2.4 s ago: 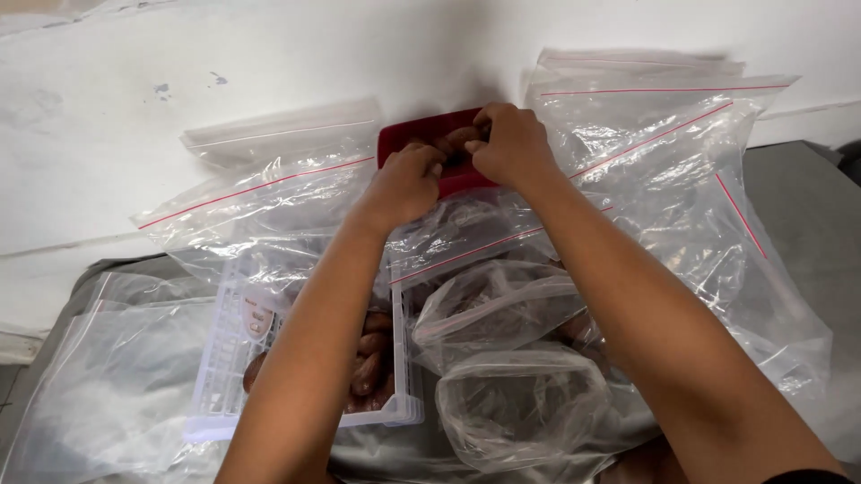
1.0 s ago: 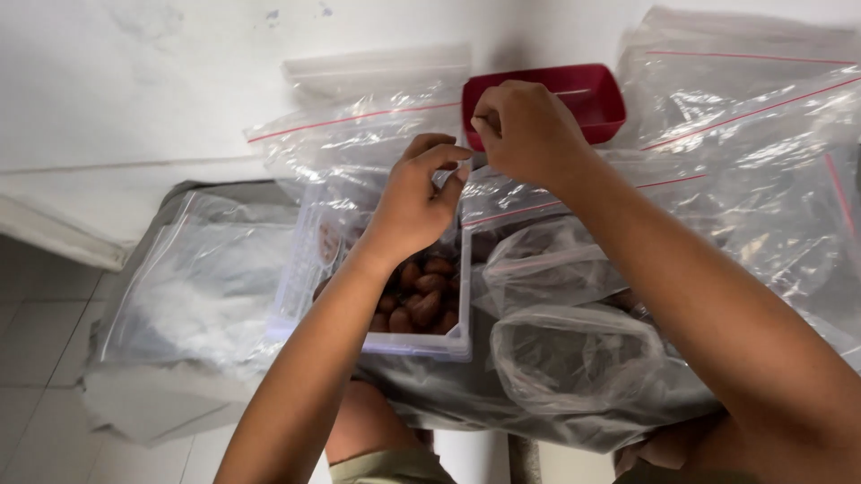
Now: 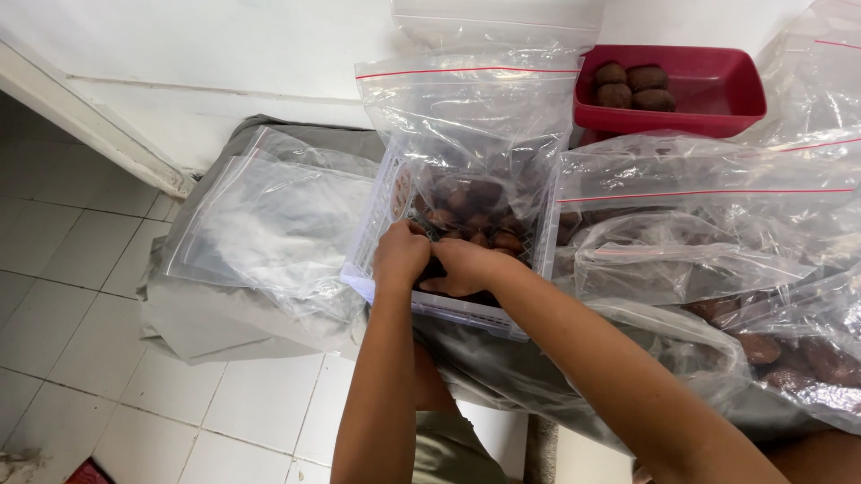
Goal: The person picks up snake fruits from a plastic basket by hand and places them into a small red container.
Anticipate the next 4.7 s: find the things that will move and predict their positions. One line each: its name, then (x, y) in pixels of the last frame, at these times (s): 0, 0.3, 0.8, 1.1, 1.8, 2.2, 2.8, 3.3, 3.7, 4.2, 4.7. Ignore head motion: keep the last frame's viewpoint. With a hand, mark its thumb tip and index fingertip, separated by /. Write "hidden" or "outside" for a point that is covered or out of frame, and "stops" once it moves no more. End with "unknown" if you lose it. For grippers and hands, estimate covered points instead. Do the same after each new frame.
brown snake fruit: hidden hidden (431, 249) (433, 239) (439, 213) (437, 212) (434, 204) (444, 199) (432, 207) (436, 211) (440, 203)
left hand: (412, 246)/(423, 234) (402, 242)/(417, 224) (391, 228)/(406, 209) (391, 225)/(404, 209) (436, 203)/(433, 197) (431, 207)/(431, 196) (434, 210)/(436, 201) (437, 205)/(429, 199) (423, 203)/(433, 198) (439, 215)/(439, 206) (446, 213)/(441, 199)
right hand: (418, 287)/(428, 263) (418, 275)/(425, 251) (427, 266)/(424, 252) (420, 286)/(409, 257) (439, 213)/(439, 199) (439, 213)/(440, 202) (443, 202)/(443, 192) (443, 211)/(460, 193) (440, 215)/(446, 197) (438, 222)/(445, 197) (444, 212)/(447, 192)

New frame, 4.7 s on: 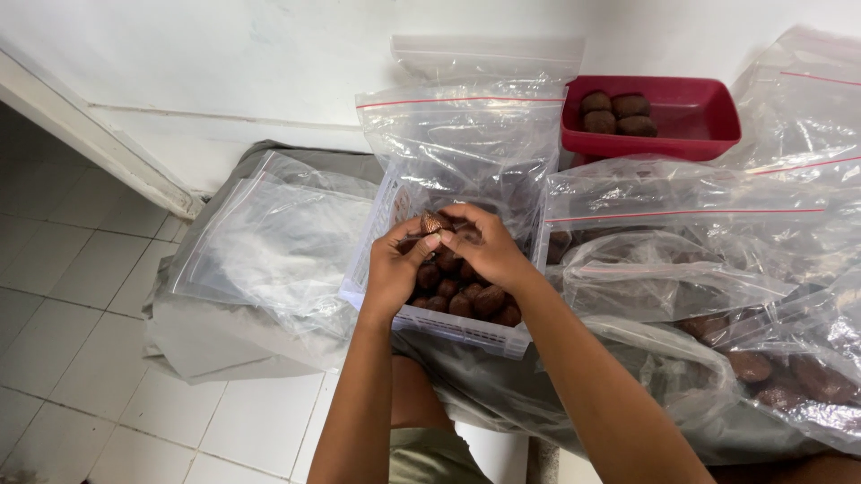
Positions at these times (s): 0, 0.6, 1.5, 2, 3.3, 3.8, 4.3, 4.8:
brown snake fruit: (436, 225) (636, 115) (662, 107) hidden (670, 110) stops
left hand: (440, 234)/(436, 221) (613, 140)/(603, 129) (627, 125)/(630, 107) (565, 155)/(597, 116) (438, 271)/(439, 261) (453, 279)/(460, 270) (458, 291)/(464, 274) (466, 256)/(459, 243)
right hand: (439, 232)/(442, 214) (635, 129)/(657, 106) (679, 110)/(674, 100) (646, 91)/(620, 82) (470, 275)/(470, 253) (481, 277)/(483, 254) (480, 276)/(480, 270) (467, 220)/(461, 223)

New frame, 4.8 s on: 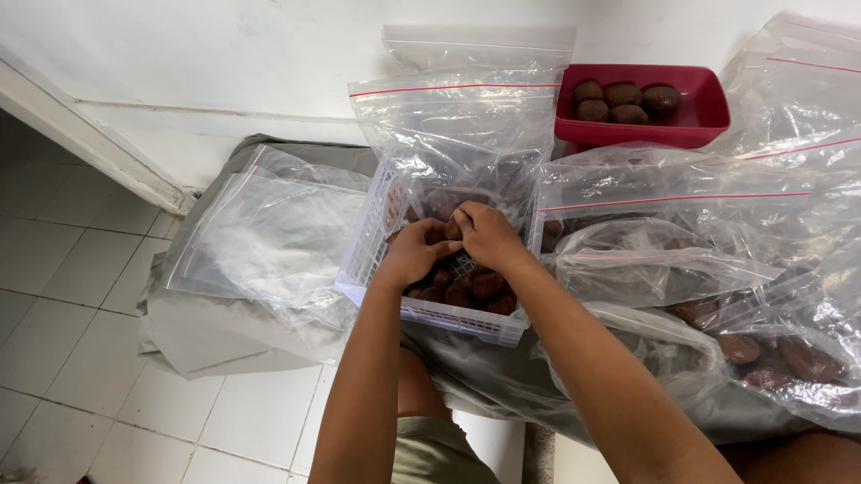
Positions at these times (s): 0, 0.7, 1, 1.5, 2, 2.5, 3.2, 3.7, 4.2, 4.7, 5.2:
brown snake fruit: (452, 230) (449, 214) (447, 211) (445, 207) (445, 202) (576, 134) (677, 104) (657, 116) (663, 118) (670, 119) (670, 119)
brown snake fruit: (592, 112) (592, 112) (592, 112) (592, 112) (592, 112) (592, 112) (592, 112) (592, 112) (592, 112) (590, 107) (607, 68)
left hand: (460, 245)/(453, 232) (454, 223)/(450, 218) (454, 224)/(449, 216) (449, 219)/(445, 209) (454, 213)/(444, 203) (574, 150)/(565, 125) (628, 109)/(619, 104) (598, 124)/(604, 114) (577, 121)/(583, 103) (568, 127)/(569, 115) (583, 72)/(578, 69)
right hand: (461, 209)/(455, 213) (450, 206)/(447, 206) (451, 204)/(447, 204) (446, 217)/(450, 206) (448, 208)/(454, 192) (580, 154)/(586, 131) (687, 102)/(698, 88) (676, 105)/(677, 102) (629, 94)/(624, 84) (606, 108)/(609, 100) (588, 83)/(631, 43)

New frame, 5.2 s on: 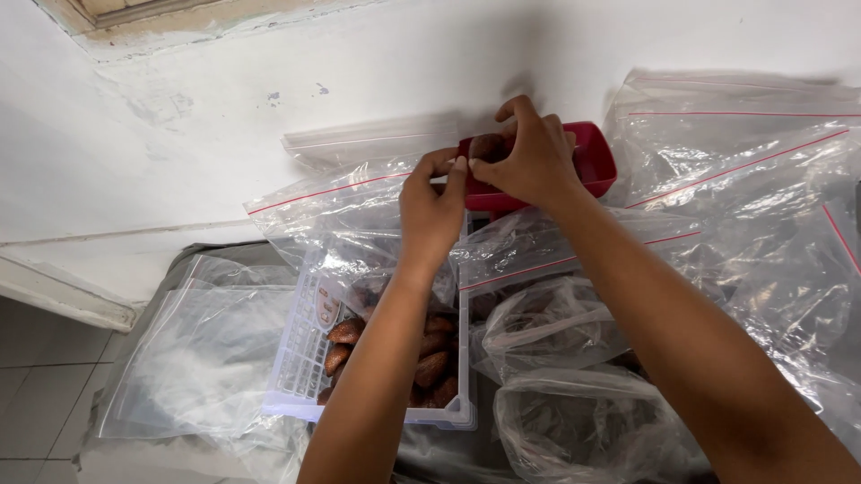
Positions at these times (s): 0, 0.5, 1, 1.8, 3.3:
brown snake fruit: (488, 149) (496, 287) (574, 360) (592, 388) (587, 393)
left hand: (458, 164)/(457, 158) (478, 291)/(487, 264) (548, 386)/(548, 349) (557, 451)/(542, 417) (572, 439)/(559, 383)
right hand: (469, 170)/(500, 127) (505, 318)/(512, 252) (576, 384)/(577, 343) (614, 406)/(600, 371) (590, 427)/(584, 389)

